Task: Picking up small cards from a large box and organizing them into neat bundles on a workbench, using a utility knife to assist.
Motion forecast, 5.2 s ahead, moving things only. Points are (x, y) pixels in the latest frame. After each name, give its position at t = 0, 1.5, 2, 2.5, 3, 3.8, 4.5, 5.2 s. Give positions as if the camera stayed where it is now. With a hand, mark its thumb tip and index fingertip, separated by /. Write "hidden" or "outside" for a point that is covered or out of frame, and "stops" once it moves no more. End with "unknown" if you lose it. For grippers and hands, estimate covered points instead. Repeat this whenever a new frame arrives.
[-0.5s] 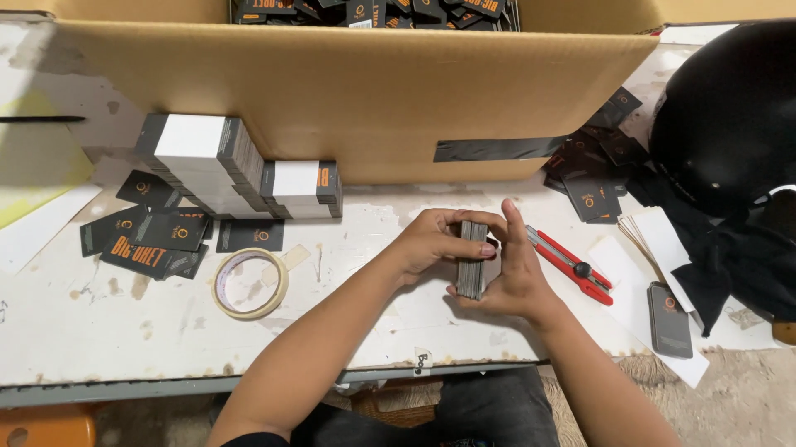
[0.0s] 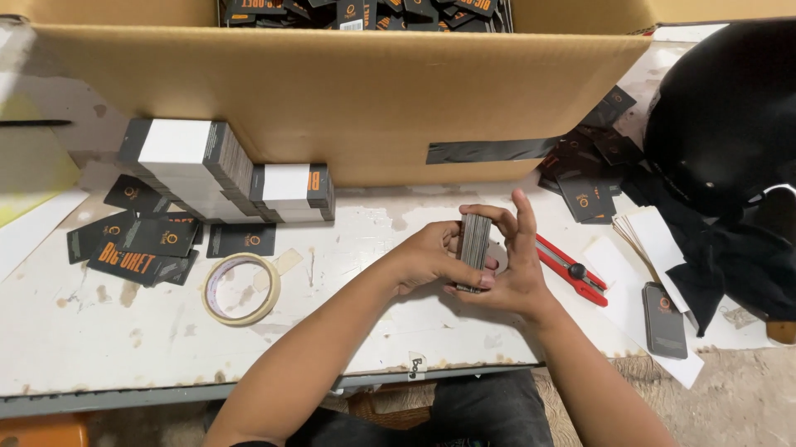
stack of black cards: (473, 252) (467, 247) (464, 251) (467, 255) (465, 254) (468, 263) (477, 277) (430, 308)
black card with orange lettering: hidden hidden hidden (574, 192) (588, 212) stops
left hand: (491, 289)/(488, 251) (481, 286)/(486, 239) (475, 293)/(486, 249) (480, 304)/(491, 257) (475, 298)/(490, 256) (479, 304)/(491, 257) (476, 324)/(490, 271) (421, 309)/(425, 293)
right hand: (444, 292)/(519, 191) (487, 251)/(482, 249) (479, 256)/(483, 260) (563, 203)/(585, 191) (594, 227)/(599, 219) (486, 264)/(485, 258) (482, 289)/(466, 249) (441, 322)/(415, 257)

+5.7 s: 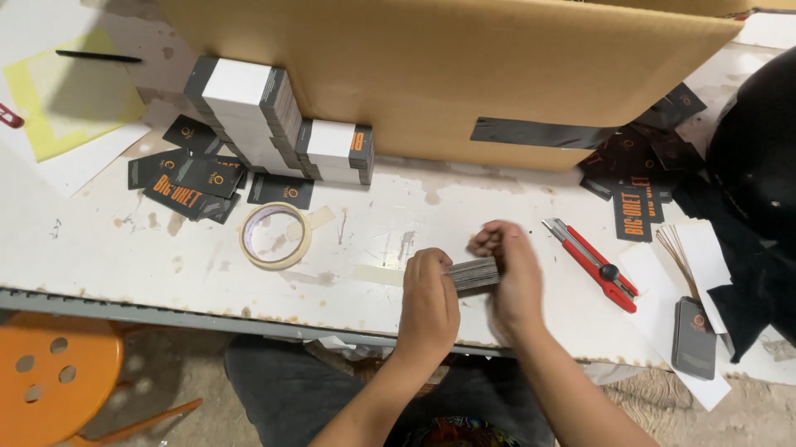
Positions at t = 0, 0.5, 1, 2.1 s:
left hand: (436, 269)/(451, 267) (436, 260)/(448, 271) (454, 272)/(450, 270) (448, 286)/(454, 273)
right hand: (505, 235)/(479, 226) (492, 233)/(467, 243) (467, 292)/(468, 263) (499, 254)/(500, 196)

